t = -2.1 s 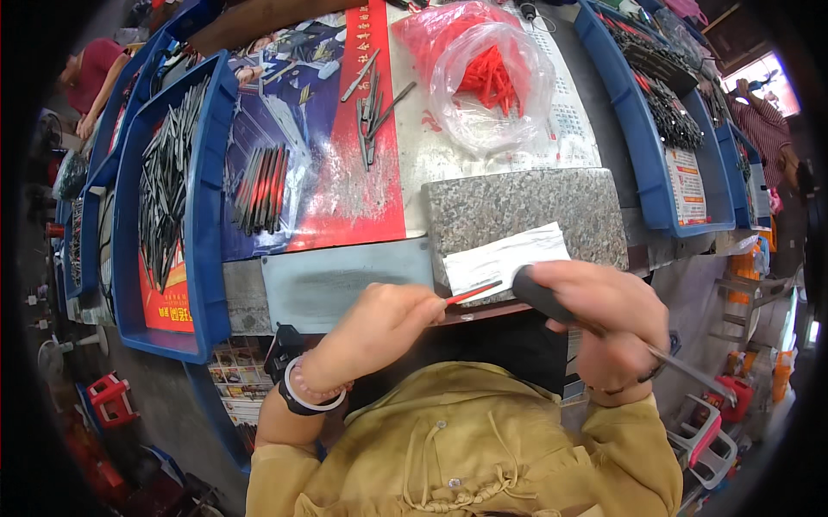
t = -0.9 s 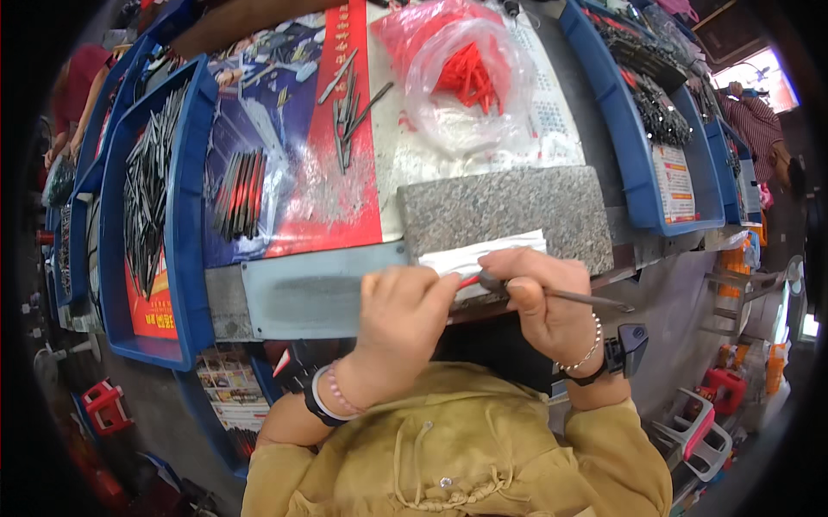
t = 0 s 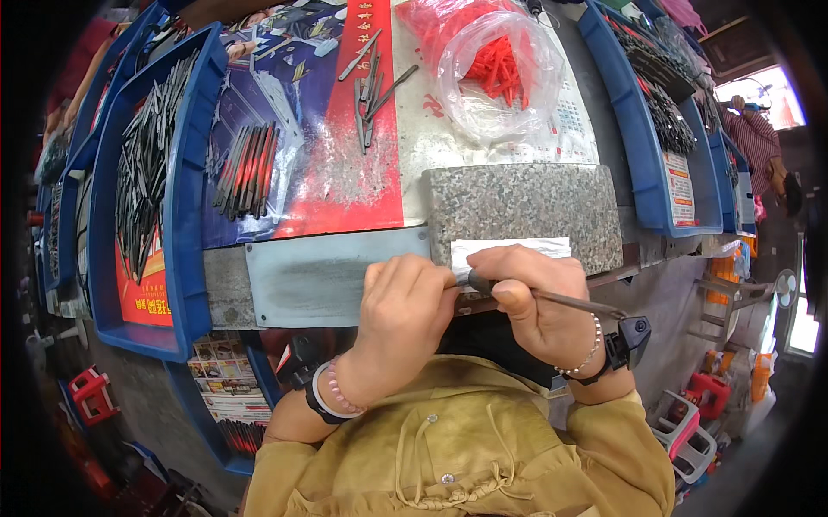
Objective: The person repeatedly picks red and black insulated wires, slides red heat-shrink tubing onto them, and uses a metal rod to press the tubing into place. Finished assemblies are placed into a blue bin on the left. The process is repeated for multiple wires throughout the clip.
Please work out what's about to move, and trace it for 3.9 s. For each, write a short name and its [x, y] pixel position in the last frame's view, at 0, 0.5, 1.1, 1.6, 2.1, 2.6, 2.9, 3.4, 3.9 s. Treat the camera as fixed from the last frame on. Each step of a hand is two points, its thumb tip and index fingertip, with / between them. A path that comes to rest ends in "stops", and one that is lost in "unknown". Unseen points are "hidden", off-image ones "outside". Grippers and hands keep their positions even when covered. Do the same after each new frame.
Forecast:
black-handled screwdriver: [533, 293] [597, 284] [643, 308] [567, 303] [565, 315] [556, 319] [551, 315] [586, 312] [563, 329]
black strip with red sleeve: [461, 284] [482, 278] [493, 294] [490, 337] [478, 340] [472, 345] [467, 343] [299, 212] [244, 159]
left hand: [448, 291]/[450, 283] [447, 289]/[450, 283] [428, 311]/[435, 304] [420, 354]/[423, 351] [427, 355]/[432, 343] [433, 352]/[453, 349] [427, 351]/[451, 348] [321, 248]/[323, 238] [249, 174]/[240, 169]
right hand: [492, 297]/[489, 274] [581, 270]/[540, 258] [660, 289]/[616, 280] [559, 292]/[518, 304] [517, 325]/[510, 320] [507, 328]/[501, 323] [505, 322]/[498, 319] [551, 300]/[540, 288] [527, 333]/[516, 330]

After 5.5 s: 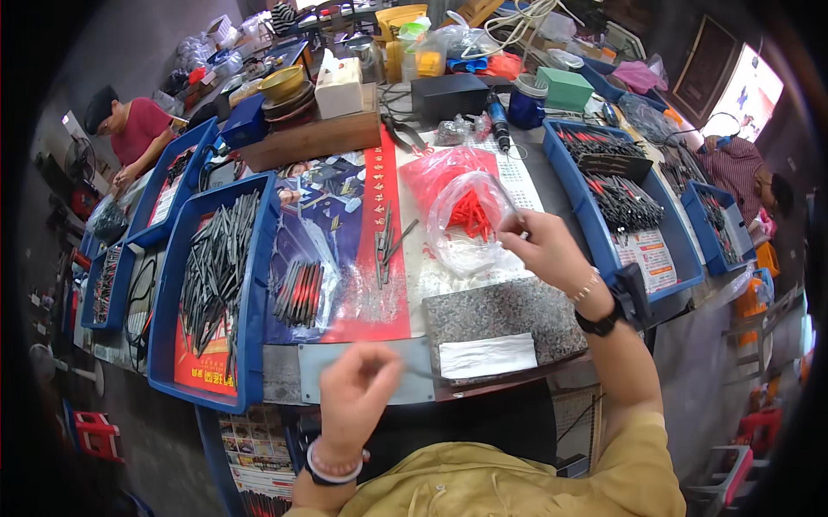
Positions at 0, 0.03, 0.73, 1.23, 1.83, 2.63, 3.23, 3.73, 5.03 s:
black-handled screwdriver: [520, 222] [515, 228] [475, 240] [465, 247] [536, 344] [508, 443] [485, 463] [502, 472] [586, 364]
thin black strip: [404, 370] [406, 377] [406, 426] [411, 434] [445, 420] [456, 430] [445, 429] [465, 443] [449, 380]
thin red sleeve: hidden hidden hidden hidden [473, 375] [451, 420] [442, 423] [464, 444] [452, 378]
left hand: [391, 355]/[391, 350] [393, 374]/[393, 368] [380, 415]/[390, 411] [384, 407]/[391, 414] [419, 395]/[429, 399] [421, 404]/[437, 404] [428, 404]/[438, 407] [453, 440]/[457, 450] [422, 392]/[434, 389]
right hand: [507, 240]/[505, 238] [499, 235]/[497, 233] [477, 239]/[475, 236] [469, 240]/[466, 236] [484, 362]/[489, 345] [479, 432]/[469, 419] [461, 445]/[451, 431] [500, 444]/[490, 439] [618, 361]/[566, 354]

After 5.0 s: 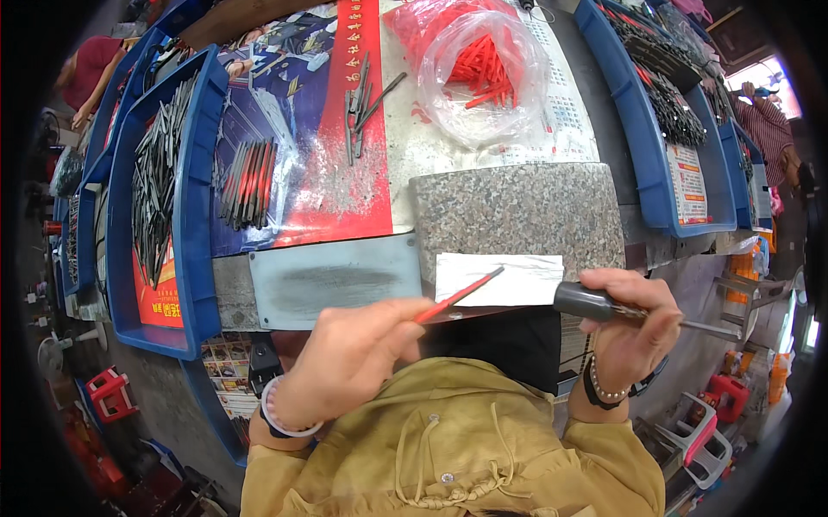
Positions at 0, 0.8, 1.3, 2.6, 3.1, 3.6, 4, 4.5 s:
black-handled screwdriver: [637, 314] [636, 308] [549, 301] [637, 312] [579, 302] [561, 326] [548, 328] [552, 318]
thin black strip: [446, 304] [492, 280] [466, 285] [480, 279] [491, 337] [481, 351] [474, 351] [472, 345]
thin red sleeve: [450, 301] [498, 279] [471, 283] [487, 276] [496, 335] [485, 350] [474, 351] [472, 345]
folded white paper: [499, 279] [497, 267] [487, 261] stops
left hand: [409, 324]/[425, 316] [462, 302]/[477, 273] [440, 295]/[439, 296] [443, 295]/[443, 298] [428, 350]/[434, 349] [441, 369]/[447, 347] stops
right hand: [678, 325]/[609, 290] [672, 309]/[606, 280] [500, 313]/[506, 281] [629, 279]/[578, 253] [571, 300]/[550, 281] [513, 336]/[509, 331] [498, 336]/[495, 333] [507, 321]/[500, 315]

